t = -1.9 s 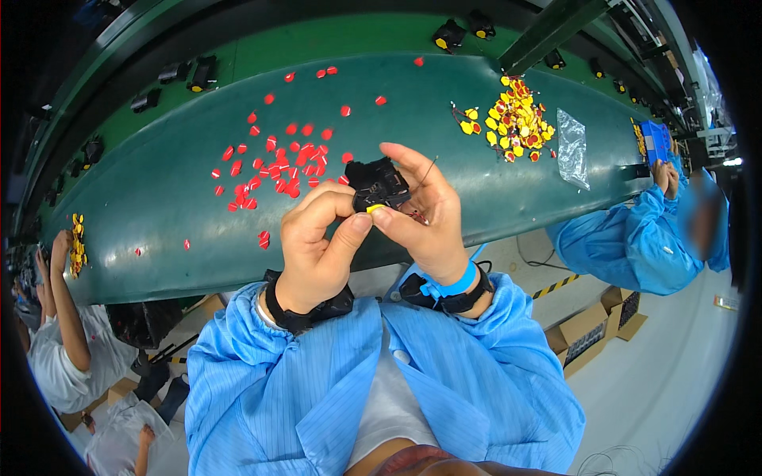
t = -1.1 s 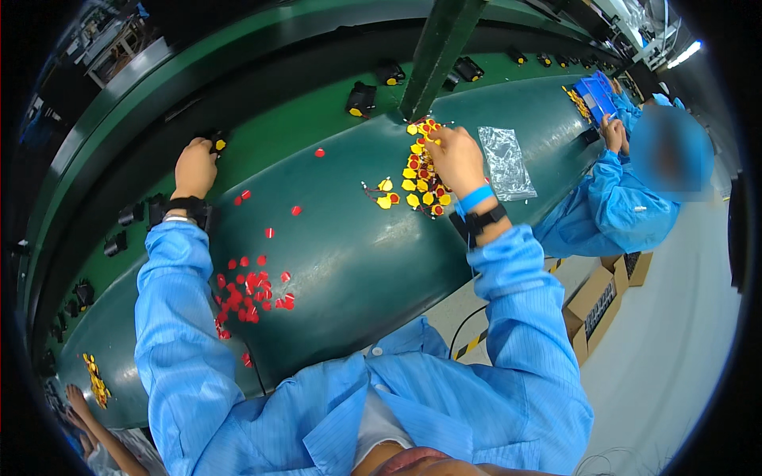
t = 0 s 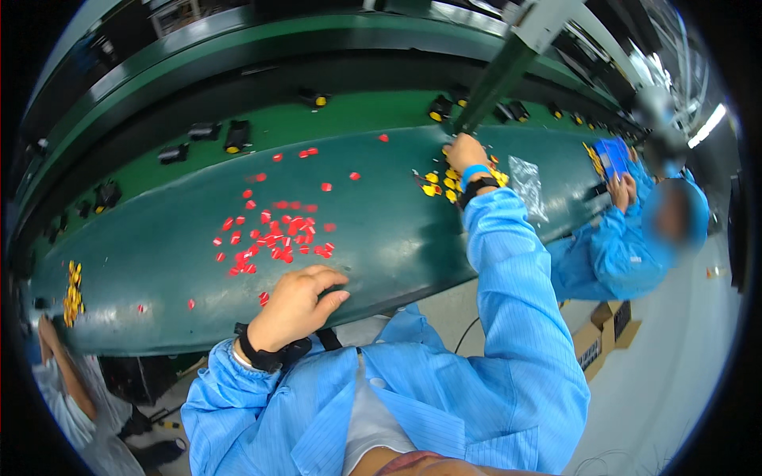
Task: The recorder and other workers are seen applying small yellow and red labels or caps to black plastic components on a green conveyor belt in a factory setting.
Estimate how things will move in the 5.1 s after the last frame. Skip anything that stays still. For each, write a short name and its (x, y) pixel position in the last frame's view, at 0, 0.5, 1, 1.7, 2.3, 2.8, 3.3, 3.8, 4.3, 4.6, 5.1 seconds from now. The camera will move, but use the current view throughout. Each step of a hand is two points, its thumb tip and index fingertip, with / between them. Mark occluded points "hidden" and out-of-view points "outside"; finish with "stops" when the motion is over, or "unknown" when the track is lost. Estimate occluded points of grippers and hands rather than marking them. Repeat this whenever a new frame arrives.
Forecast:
black plastic housing: (205, 131) (205, 131) (205, 131) (205, 131) (205, 131) (205, 131) (290, 97) (336, 243) (347, 292) (341, 291) (324, 295)
yellow disc with wire: hidden (372, 213) (358, 276) (361, 276) (400, 226) (412, 228) (424, 227) (381, 244) (367, 263) (389, 231) (348, 262)
left hand: (344, 295)/(345, 280) (348, 257)/(345, 238) (342, 278)/(347, 271) (346, 275)/(346, 270) (315, 230)/(318, 224) (256, 134)/(252, 139) (289, 102)/(281, 112) (329, 262)/(326, 241) (342, 276)/(347, 274) (338, 272)/(347, 257) (335, 256)/(345, 264)
right hand: (450, 148)/(460, 148) (383, 210)/(380, 205) (366, 270)/(358, 281) (366, 283)/(364, 281) (408, 226)/(405, 230) (421, 234)/(418, 235) (432, 231)/(429, 231) (395, 251)/(397, 241) (383, 278)/(385, 275) (407, 246)/(421, 231) (366, 294)/(358, 288)

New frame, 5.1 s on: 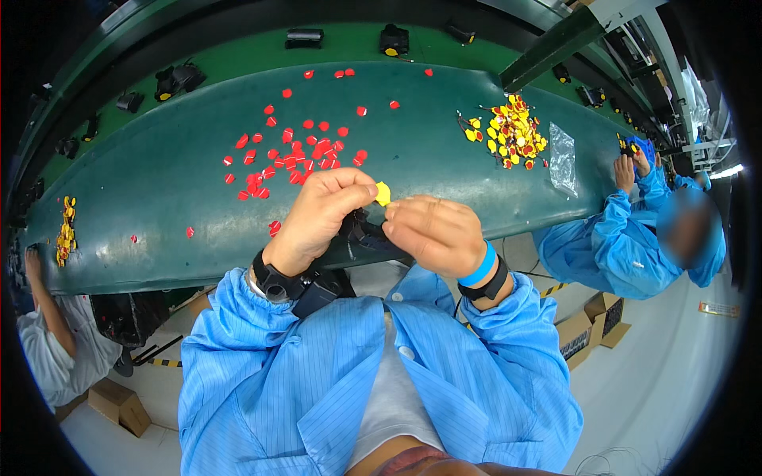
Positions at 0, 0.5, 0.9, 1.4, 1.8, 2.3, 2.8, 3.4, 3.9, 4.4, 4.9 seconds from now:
black plastic housing: (361, 226) (383, 218) (373, 189) (383, 181) (383, 181) (368, 178) (292, 15) (320, 17) stops
yellow disc with wire: (382, 194) (386, 181) (466, 174) (386, 199) (385, 198) (368, 194) (341, 102) (318, 26) stops
yellow disc with wire: hidden hidden hidden hidden hidden hidden hidden hidden (443, 134) (408, 209) (418, 199)
left hand: (371, 184)/(380, 195) (381, 184)/(384, 180) (359, 187)/(366, 176) (370, 204)/(375, 178) (381, 206)/(380, 183) (368, 192)/(363, 178) (289, 28)/(293, 20) (297, 50)/(300, 36) (395, 153)/(403, 149) (393, 208)/(397, 205) (326, 145)/(327, 143)
right hand: (403, 231)/(398, 223) (394, 189)/(392, 184) (483, 180)/(478, 178) (408, 198)/(406, 201) (404, 199)/(403, 200) (381, 197)/(385, 200) (494, 120)/(496, 113) (511, 114)/(507, 110) (443, 136)/(455, 108) (408, 214)/(403, 207) (429, 199)/(420, 213)

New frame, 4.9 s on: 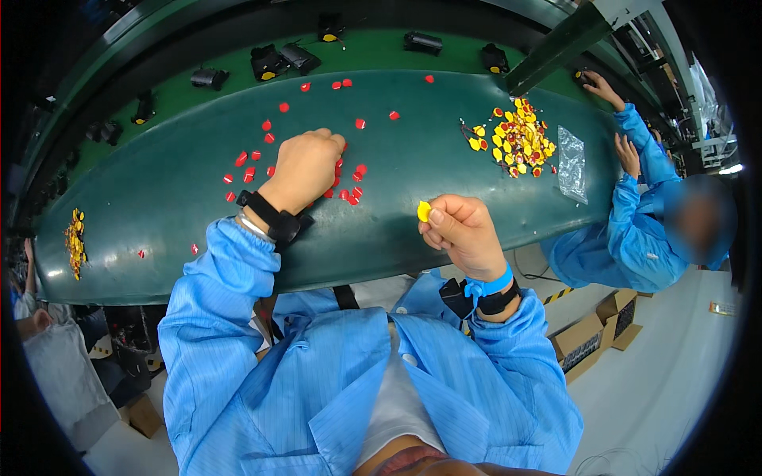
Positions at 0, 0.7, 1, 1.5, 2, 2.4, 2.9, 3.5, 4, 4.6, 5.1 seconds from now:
black plastic housing: (423, 43) (423, 43) (423, 43) (452, 51) (494, 96) (462, 175) (451, 202) (461, 211) (374, 134) (276, 33) (294, 26)
yellow disc with wire: (424, 212) (508, 161) (531, 151) (536, 168) (586, 156) (570, 189) (515, 245) (512, 253) (391, 133) (286, 35) (307, 30)
left hand: (332, 158)/(333, 155) (414, 50)/(397, 56) (436, 40)/(435, 55) (447, 32)/(445, 42) (479, 111)/(472, 113) (438, 205)/(435, 193) (431, 237)/(418, 222) (426, 241)/(422, 231) (351, 157)/(349, 155) (266, 44)/(265, 32) (377, 148)/(378, 134)
right hand: (435, 212)/(427, 226) (473, 192)/(465, 205) (497, 190)/(491, 200) (498, 202)/(492, 210) (527, 183)/(518, 191) (479, 194)/(475, 203) (449, 218)/(450, 227) (436, 228)/(445, 163) (412, 185)/(416, 139) (503, 117)/(498, 108) (467, 96)/(462, 101)

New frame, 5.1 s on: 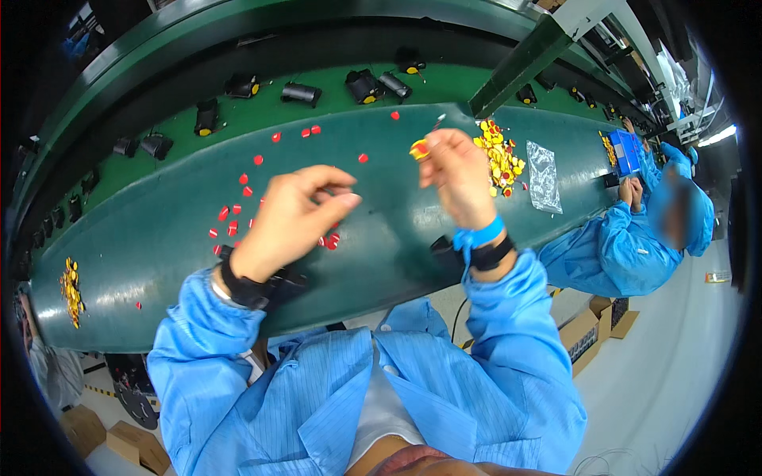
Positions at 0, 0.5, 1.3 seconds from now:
yellow disc with wire: (420, 150) (377, 258) (385, 256)
left hand: (348, 201)/(348, 185) (362, 262)/(364, 256) (373, 258)/(376, 256)
right hand: (432, 137)/(428, 141) (415, 250)/(397, 244) (393, 260)/(392, 267)

